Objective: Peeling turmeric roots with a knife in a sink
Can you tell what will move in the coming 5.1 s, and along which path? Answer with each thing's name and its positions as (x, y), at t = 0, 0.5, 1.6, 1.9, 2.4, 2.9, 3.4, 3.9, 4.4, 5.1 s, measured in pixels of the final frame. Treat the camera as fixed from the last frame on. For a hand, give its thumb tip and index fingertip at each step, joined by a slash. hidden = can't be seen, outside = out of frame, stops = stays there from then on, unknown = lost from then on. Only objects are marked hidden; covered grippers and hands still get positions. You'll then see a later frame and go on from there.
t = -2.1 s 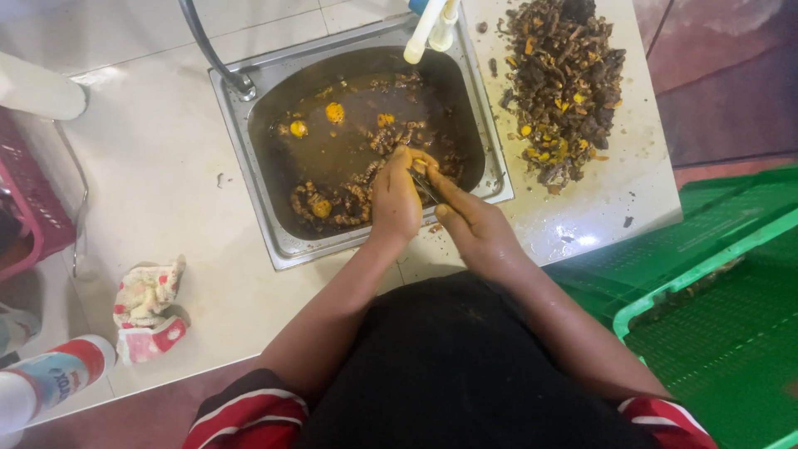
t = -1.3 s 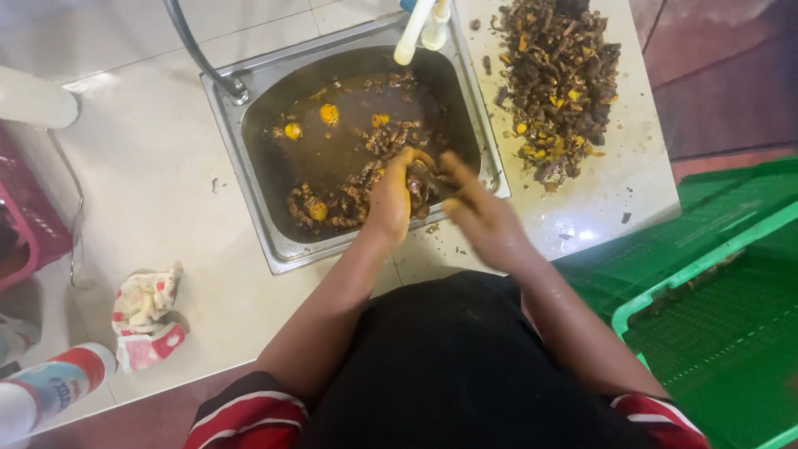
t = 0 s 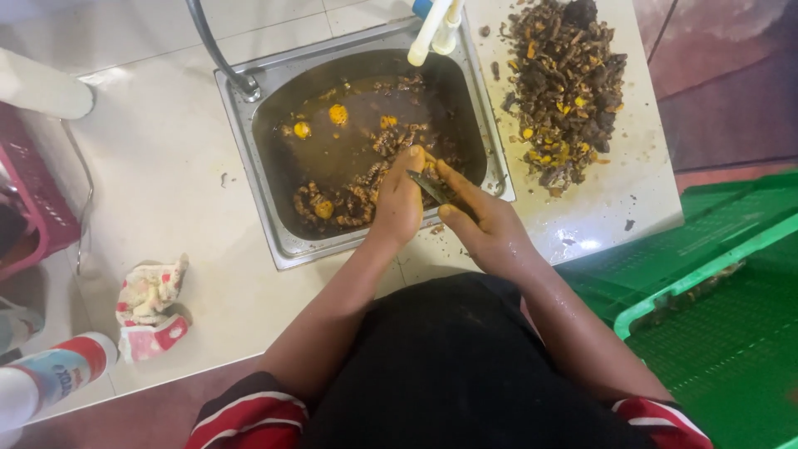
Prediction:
small dark-handled knife: (439, 196) (464, 190) (464, 186) (551, 167) (443, 199) (473, 177) (454, 191) (435, 204) (431, 203) (478, 182)
thick, partly peeled turmeric root: (425, 171) (433, 183) (430, 178) (420, 174) (428, 174) (439, 185) (430, 173) (424, 171) stops
left hand: (416, 152)/(437, 159) (421, 159)/(439, 188) (422, 157)/(439, 160) (408, 144)/(438, 172) (420, 148)/(447, 165) (429, 156)/(455, 181) (418, 147)/(445, 164) (412, 148)/(437, 161) stops
right hand: (444, 209)/(441, 166) (455, 198)/(450, 160) (469, 197)/(460, 164) (551, 167)/(556, 136) (446, 214)/(439, 169) (468, 182)/(466, 143) (499, 188)/(493, 142) (442, 210)/(434, 173) (439, 212)/(431, 180) (464, 195)/(478, 150)

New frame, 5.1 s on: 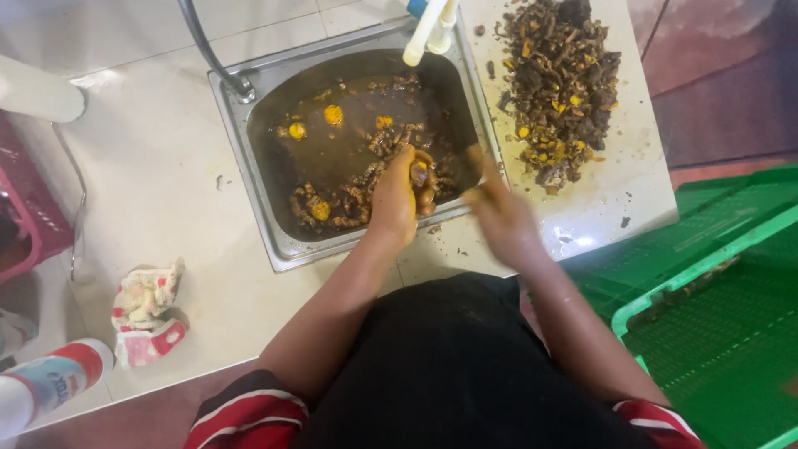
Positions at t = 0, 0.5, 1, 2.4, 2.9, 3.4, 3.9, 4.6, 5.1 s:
small dark-handled knife: (475, 182) (444, 184) (437, 197) (538, 179) (450, 185) (510, 158) (471, 190) (434, 197) (431, 198)
thick, partly peeled turmeric root: (420, 175) (424, 178) (422, 173) (426, 179) (433, 174) (436, 178) (425, 178) stops
left hand: (410, 146)/(429, 163) (425, 164)/(441, 172) (424, 154)/(430, 147) (411, 158)/(416, 152) (423, 168)/(435, 160) (423, 170)/(438, 173) (424, 159)/(427, 184) (421, 164)/(438, 178) (422, 167)/(437, 180)
right hand: (461, 195)/(475, 150) (448, 196)/(448, 156) (443, 213)/(443, 162) (539, 169)/(544, 136) (457, 194)/(457, 151) (506, 172)/(524, 131) (464, 198)/(464, 148) (443, 209)/(442, 164) (438, 213)/(437, 173)

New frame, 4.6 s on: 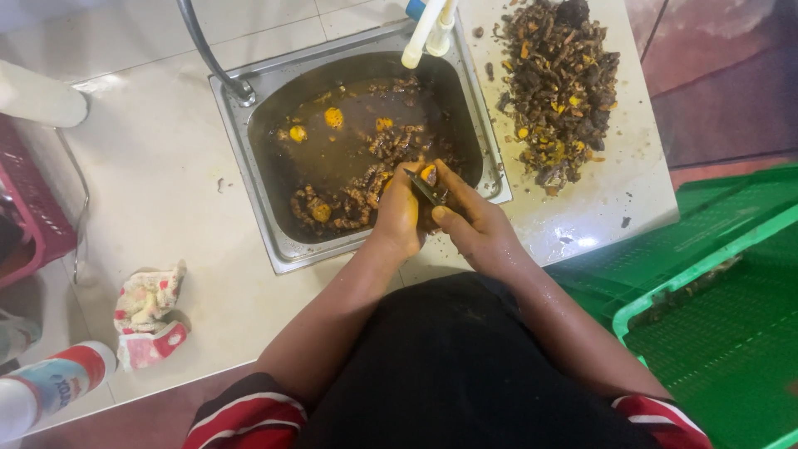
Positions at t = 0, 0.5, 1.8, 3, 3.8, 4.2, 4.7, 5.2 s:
small dark-handled knife: (433, 197) (430, 198) (439, 197) (433, 205) (449, 208) (440, 205) (454, 200) (467, 194)
left hand: (420, 165)/(437, 178) (421, 167)/(436, 180) (425, 152)/(447, 171) (418, 157)/(438, 170) (423, 161)/(437, 171) (418, 161)/(441, 171) (398, 153)/(439, 168) (420, 150)/(450, 165)
right hand: (442, 210)/(441, 165) (437, 213)/(436, 174) (442, 215)/(441, 169) (440, 218)/(435, 174) (456, 209)/(444, 176) (450, 215)/(440, 178) (521, 157)/(529, 126) (466, 209)/(458, 168)

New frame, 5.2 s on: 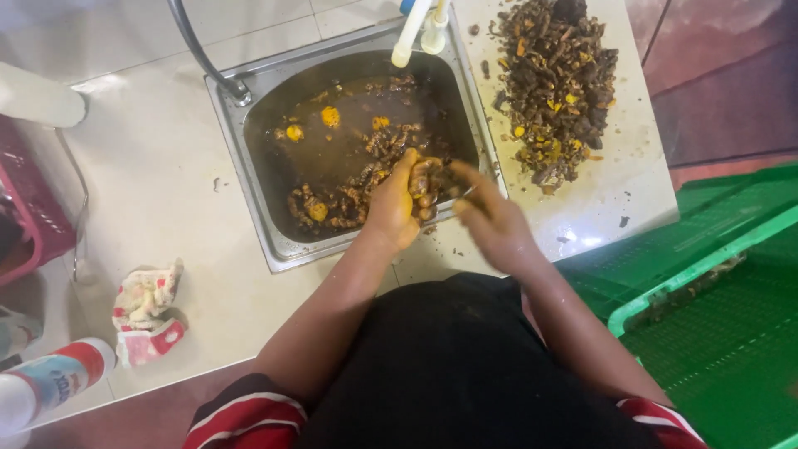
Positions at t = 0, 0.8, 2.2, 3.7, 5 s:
small dark-handled knife: (460, 193) (436, 207) (540, 191) (389, 190) (411, 202)
thick, partly peeled turmeric root: (420, 180) (423, 178) (388, 190) stops
small brown turmeric piece: hidden hidden hidden (376, 172) (391, 180)
left hand: (414, 149)/(444, 164) (415, 154)/(436, 168) (370, 190)/(362, 195) (376, 192)/(380, 168) (397, 174)/(401, 171)
right hand: (458, 209)/(451, 167) (444, 219)/(431, 183) (550, 158)/(562, 133) (392, 200)/(393, 166) (413, 214)/(413, 178)

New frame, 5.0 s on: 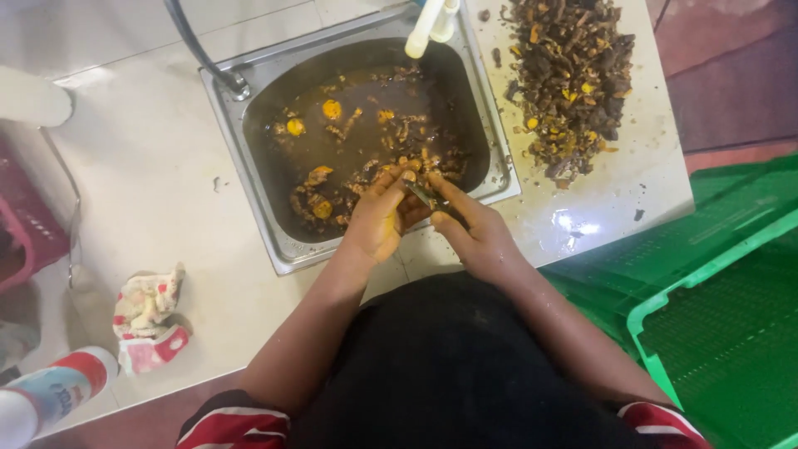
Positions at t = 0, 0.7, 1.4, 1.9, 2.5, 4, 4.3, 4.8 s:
small dark-handled knife: (431, 203) (500, 203) (495, 187) (541, 175) (509, 188) (473, 182) (482, 178) (490, 179)
left hand: (414, 173)/(416, 168) (409, 151)/(406, 145) (439, 163)/(435, 155) (417, 141)/(416, 132) (447, 159)/(441, 153) (441, 177)/(437, 143) (441, 163)/(443, 147) (429, 163)/(435, 153)
right hand: (435, 216)/(433, 177) (498, 185)/(487, 174) (470, 175)/(469, 161) (533, 148)/(538, 134) (491, 166)/(490, 151) (453, 171)/(447, 176) (449, 177)/(459, 156) (469, 166)/(466, 167)

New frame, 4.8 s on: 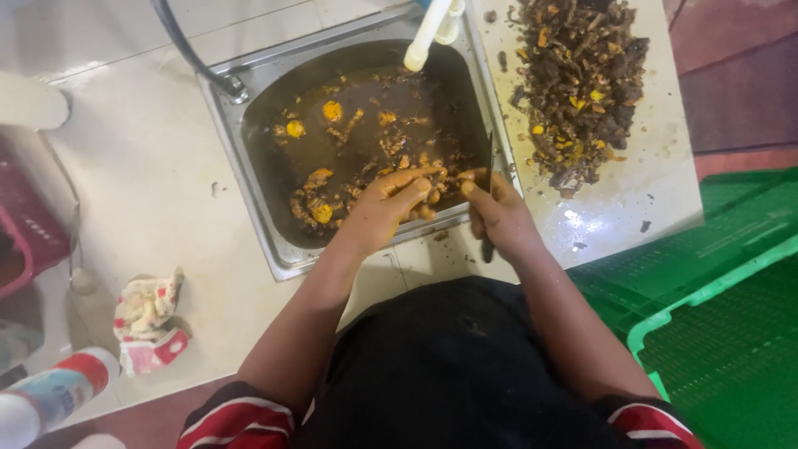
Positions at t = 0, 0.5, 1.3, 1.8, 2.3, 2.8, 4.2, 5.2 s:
small dark-handled knife: (489, 197) (475, 201) (543, 217) (528, 207) (526, 211) (527, 211) (468, 195) (474, 196)
knobbly brown turmeric cluster: hidden hidden (433, 177) (423, 162) (399, 163) (399, 153) (449, 180) (421, 175)
left hand: (426, 183)/(433, 171) (445, 206)/(441, 178) (438, 187)/(440, 172) (421, 140)/(427, 138) (375, 136)/(404, 180) (403, 143)/(395, 137) (448, 177)/(448, 205) (414, 145)/(433, 161)
right hand: (467, 184)/(465, 183) (452, 202)/(450, 171) (539, 192)/(543, 170) (521, 195)/(524, 179) (519, 198)/(519, 183) (514, 197)/(513, 186) (475, 206)/(463, 179) (474, 208)/(468, 167)

